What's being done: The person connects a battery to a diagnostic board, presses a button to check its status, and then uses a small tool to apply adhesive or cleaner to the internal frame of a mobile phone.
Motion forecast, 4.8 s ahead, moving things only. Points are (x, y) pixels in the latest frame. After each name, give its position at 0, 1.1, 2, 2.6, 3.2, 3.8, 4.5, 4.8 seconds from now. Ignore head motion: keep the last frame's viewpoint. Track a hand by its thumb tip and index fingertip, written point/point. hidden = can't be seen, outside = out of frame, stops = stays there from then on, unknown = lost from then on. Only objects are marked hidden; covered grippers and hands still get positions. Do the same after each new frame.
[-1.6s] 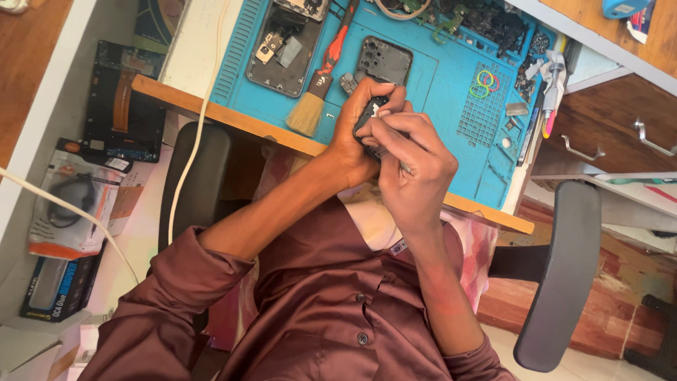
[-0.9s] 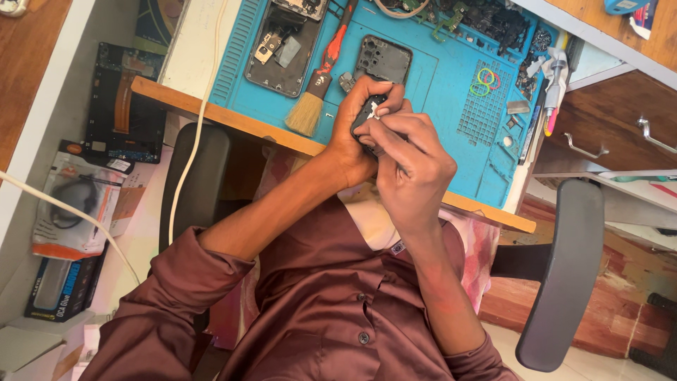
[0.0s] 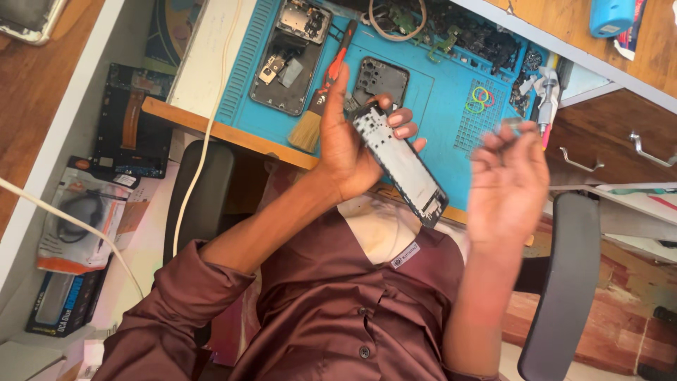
black phone frame with silver plate: (400, 165) (394, 182) (391, 181) (390, 184) (386, 184) stops
small dark scraping tool: (514, 128) (412, 121) (413, 116) (415, 119) (410, 128) (407, 131) (408, 125) (409, 125)
left hand: (341, 71)/(378, 107) (396, 98)/(430, 117) (401, 105)/(424, 130) (402, 105)/(428, 132) (407, 107)/(427, 144) (407, 109)/(424, 141) (402, 107)/(418, 137) (402, 105)/(423, 135)
right hand: (537, 141)/(527, 135) (426, 130)/(430, 117) (417, 126)/(426, 108) (416, 125)/(425, 110) (411, 135)/(418, 121) (407, 139)/(416, 124) (408, 132)/(417, 118) (409, 130)/(418, 117)

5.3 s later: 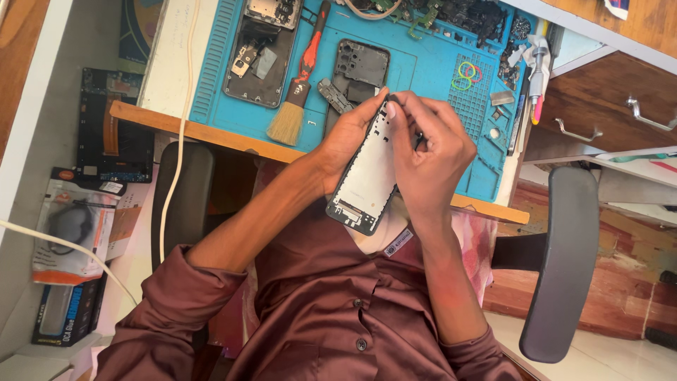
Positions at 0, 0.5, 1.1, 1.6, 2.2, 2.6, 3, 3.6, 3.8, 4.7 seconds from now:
black phone frame with silver plate: (368, 169) (371, 169) (367, 171) (373, 166) (372, 166) (367, 167) (369, 164) (370, 156) stops
small dark scraping tool: (391, 99) (396, 101) (376, 125) (398, 101) (392, 99) (376, 122) (367, 129) (353, 162) (361, 135) hidden
left hand: (383, 89)/(410, 119) (387, 93)/(413, 121) (384, 91)/(402, 124) (385, 86)/(409, 115) (384, 88)/(417, 116) (381, 87)/(430, 112) (376, 84)/(425, 111) (369, 77)/(419, 104) (366, 80)/(412, 106) (355, 67)/(395, 98)
right hand: (389, 108)/(398, 93) (395, 109)/(405, 94) (379, 132)/(382, 120) (397, 110)/(403, 94) (393, 106)/(401, 90) (377, 128)/(384, 119) (370, 138)/(377, 128) (356, 159)/(362, 151) (364, 147)/(369, 139) (350, 195)/(351, 185)

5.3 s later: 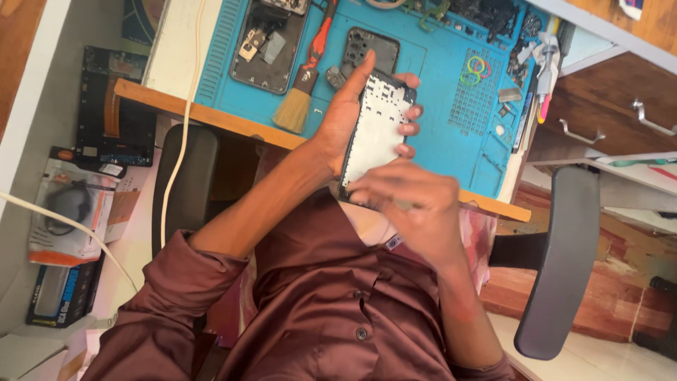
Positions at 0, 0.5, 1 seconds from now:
right hand: (364, 186)/(363, 175) (395, 78)/(402, 59) (388, 82)/(392, 65)

